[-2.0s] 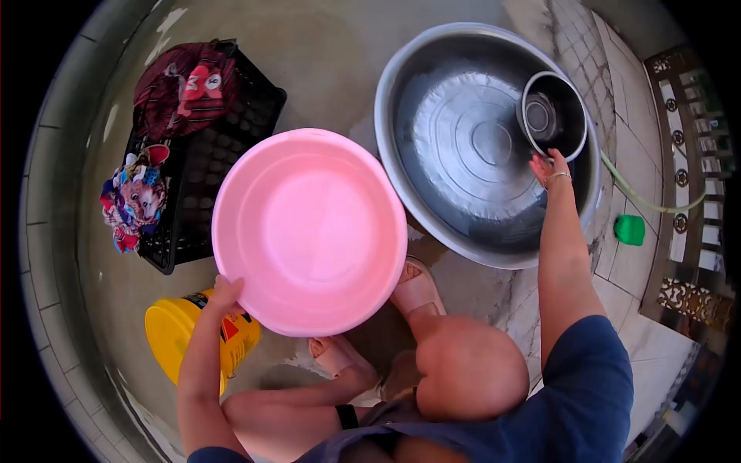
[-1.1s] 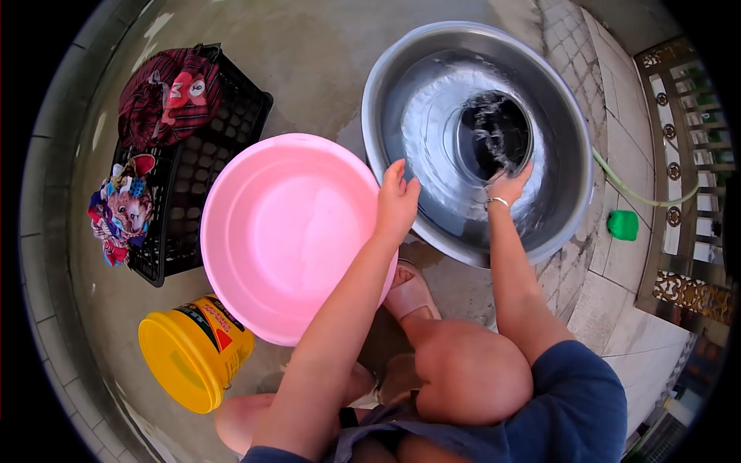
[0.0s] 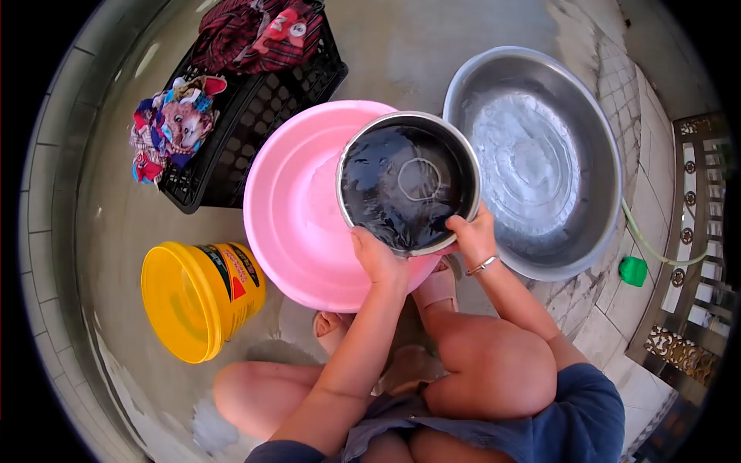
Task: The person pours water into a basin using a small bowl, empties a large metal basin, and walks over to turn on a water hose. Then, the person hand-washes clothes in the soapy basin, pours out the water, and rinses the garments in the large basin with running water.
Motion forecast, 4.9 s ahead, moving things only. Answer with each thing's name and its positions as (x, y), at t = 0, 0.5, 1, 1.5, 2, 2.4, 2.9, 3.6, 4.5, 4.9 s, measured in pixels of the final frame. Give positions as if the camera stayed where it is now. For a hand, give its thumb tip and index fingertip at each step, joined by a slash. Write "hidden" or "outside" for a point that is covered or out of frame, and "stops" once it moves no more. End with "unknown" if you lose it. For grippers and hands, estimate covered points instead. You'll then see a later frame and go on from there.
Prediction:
small steel bowl: (409, 183) (368, 182) (520, 134) (553, 171) (500, 158) (501, 162) (397, 181) (556, 143) (506, 149) (474, 156)
left hand: (357, 222)/(365, 205) (378, 201)/(396, 185) (504, 181)/(510, 178) (511, 197)/(493, 178) (473, 171)/(461, 157) (438, 182)/(451, 176) (368, 220)/(379, 203) (485, 176)/(486, 176) (463, 167)/(457, 159) (395, 176)/(420, 160)
right hand: (452, 219)/(453, 197) (422, 213)/(417, 167) (551, 181)/(579, 157) (555, 205)/(581, 195) (508, 200)/(505, 196) (528, 213)/(534, 192) (448, 216)/(465, 166) (571, 189)/(599, 167) (517, 190)/(515, 185) (511, 204)/(518, 175)

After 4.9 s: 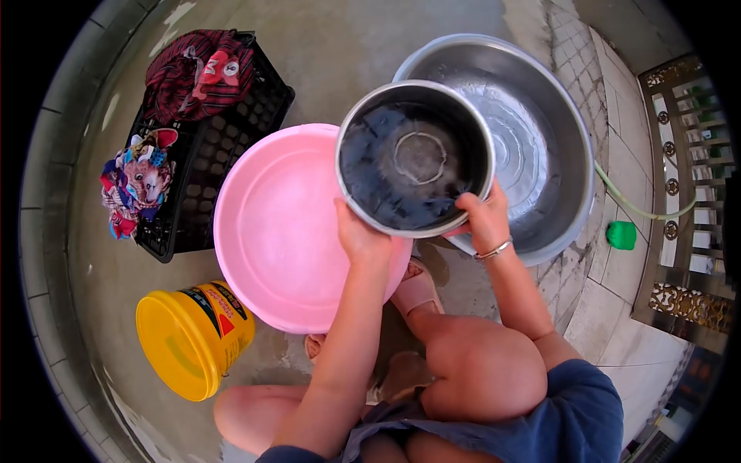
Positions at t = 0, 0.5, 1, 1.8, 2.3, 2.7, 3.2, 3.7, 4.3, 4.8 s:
small steel bowl: (415, 159) (292, 230) (533, 136) (455, 140) (361, 185) (282, 254) (597, 261) (588, 318) (597, 302) (605, 287)
left hand: (341, 195)/(363, 174) (306, 222)/(327, 197) (372, 194)/(395, 191) (388, 180)/(397, 177) (348, 215)/(369, 201) (292, 239)/(324, 191) (398, 236)/(407, 240) (389, 145)/(389, 141) (395, 93)/(392, 107) (401, 91)/(394, 102)
right hand: (462, 200)/(466, 167) (359, 229)/(325, 217) (551, 169)/(572, 145) (481, 184)/(483, 173) (424, 221)/(431, 162) (366, 240)/(327, 236) (591, 300)/(596, 292) (582, 340)/(573, 332) (592, 164)/(590, 177) (598, 194)/(590, 207)

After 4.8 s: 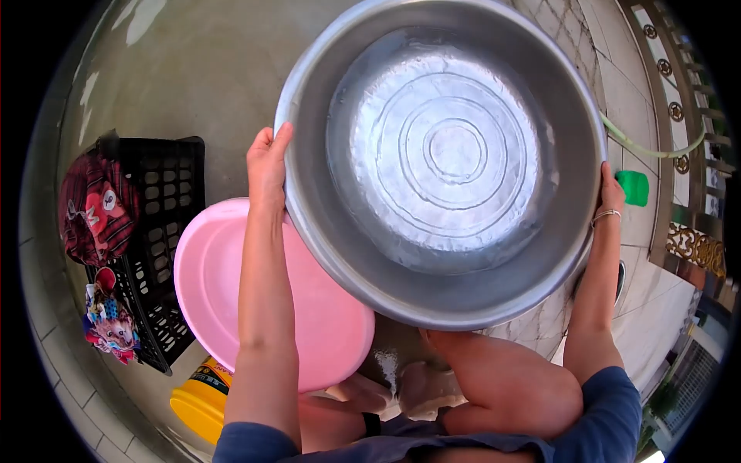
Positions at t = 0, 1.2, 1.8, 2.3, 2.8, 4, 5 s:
large metal basin: (441, 156) (353, 424) (344, 461) outside hidden outside outside
left hand: (289, 122)/(284, 143) (229, 409)/(243, 415) (286, 458)/outside outside outside outside outside
right hand: (603, 162)/(594, 174) (717, 181)/(705, 195) outside/(631, 32) unknown

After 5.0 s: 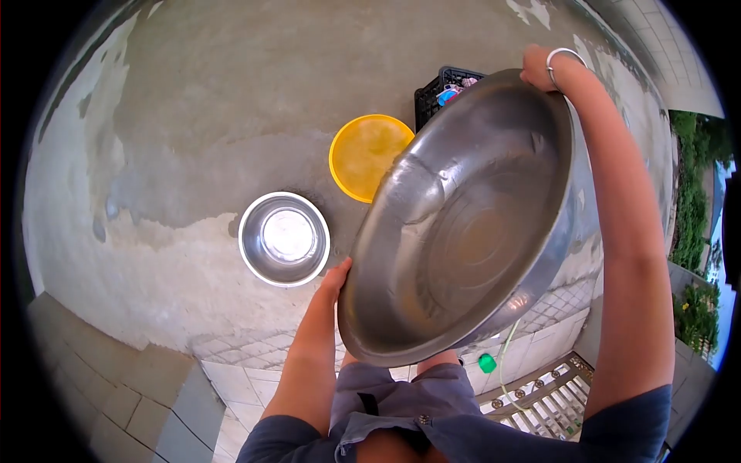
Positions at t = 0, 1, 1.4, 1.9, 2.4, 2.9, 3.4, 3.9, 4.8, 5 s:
large metal basin: (463, 222) (493, 238) (504, 296) (538, 289) (536, 266) (528, 265) (534, 276) stops
light green hose: (502, 361) (502, 361) (502, 361) (502, 361) (502, 361) (493, 342) (494, 353) stops
left hand: (351, 258)/(356, 269) (359, 241)/(361, 249) (439, 293)/(431, 285) (511, 274)/(507, 266) (515, 248)/(511, 241) (504, 246)/(498, 239) (509, 273)/(505, 271) (510, 283)/(508, 281) (534, 371)/(533, 369) (511, 389)/(511, 387)
right hand: (535, 79)/(536, 76) (602, 162)/(600, 152) (578, 294)/(579, 290) (525, 350)/(521, 349) (513, 325)/(512, 325) (513, 314)/(516, 315) (522, 327)/(526, 325) (514, 351)/(509, 351) (418, 451)/(415, 449) (385, 455)/(384, 452)

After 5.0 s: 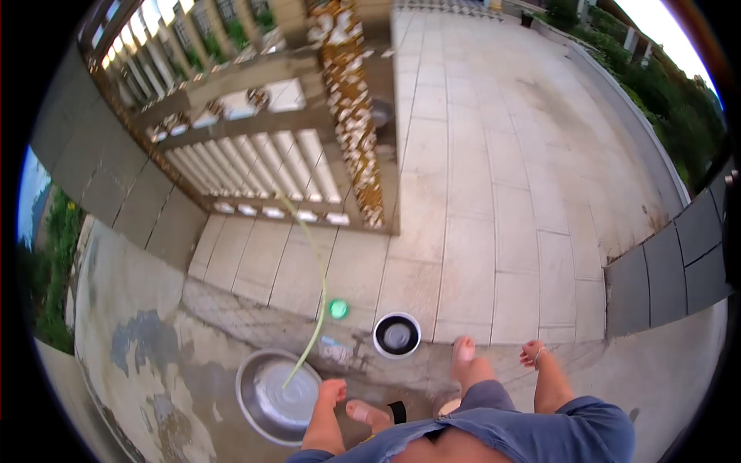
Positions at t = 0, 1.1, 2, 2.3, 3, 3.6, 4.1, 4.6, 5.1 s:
left hand: (346, 384)/(345, 384) (424, 179)/(424, 183) (366, 137)/(369, 138) (331, 96)/(333, 101) (286, 110)/(289, 116) (195, 32)/(195, 32) (181, 31)/(180, 30) (154, 56)/(153, 54) (137, 77)/(137, 76)
right hand: (523, 347)/(522, 349) (539, 162)/(537, 169) (393, 68)/(394, 70) (389, 62)/(391, 67) (312, 78)/(316, 81) (229, 16)/(228, 17) (194, 26)/(190, 29) (168, 48)/(165, 50) (142, 80)/(142, 81)

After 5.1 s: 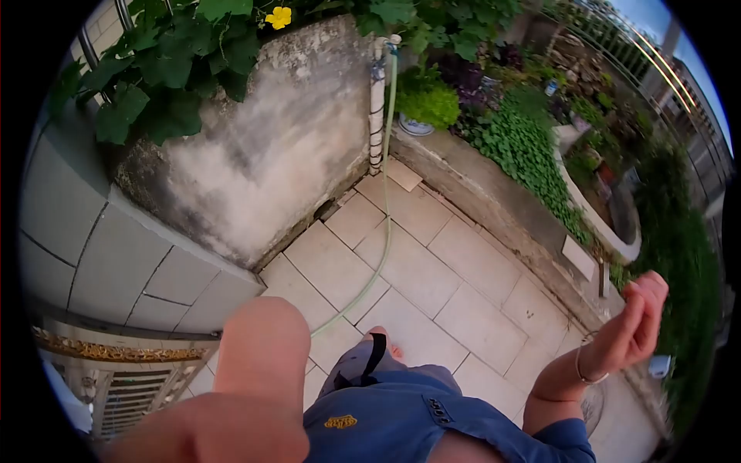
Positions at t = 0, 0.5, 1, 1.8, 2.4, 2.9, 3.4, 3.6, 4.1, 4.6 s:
tap handle: (394, 41) (394, 41) (392, 38) (390, 46) (458, 72) hidden hidden hidden hidden hidden

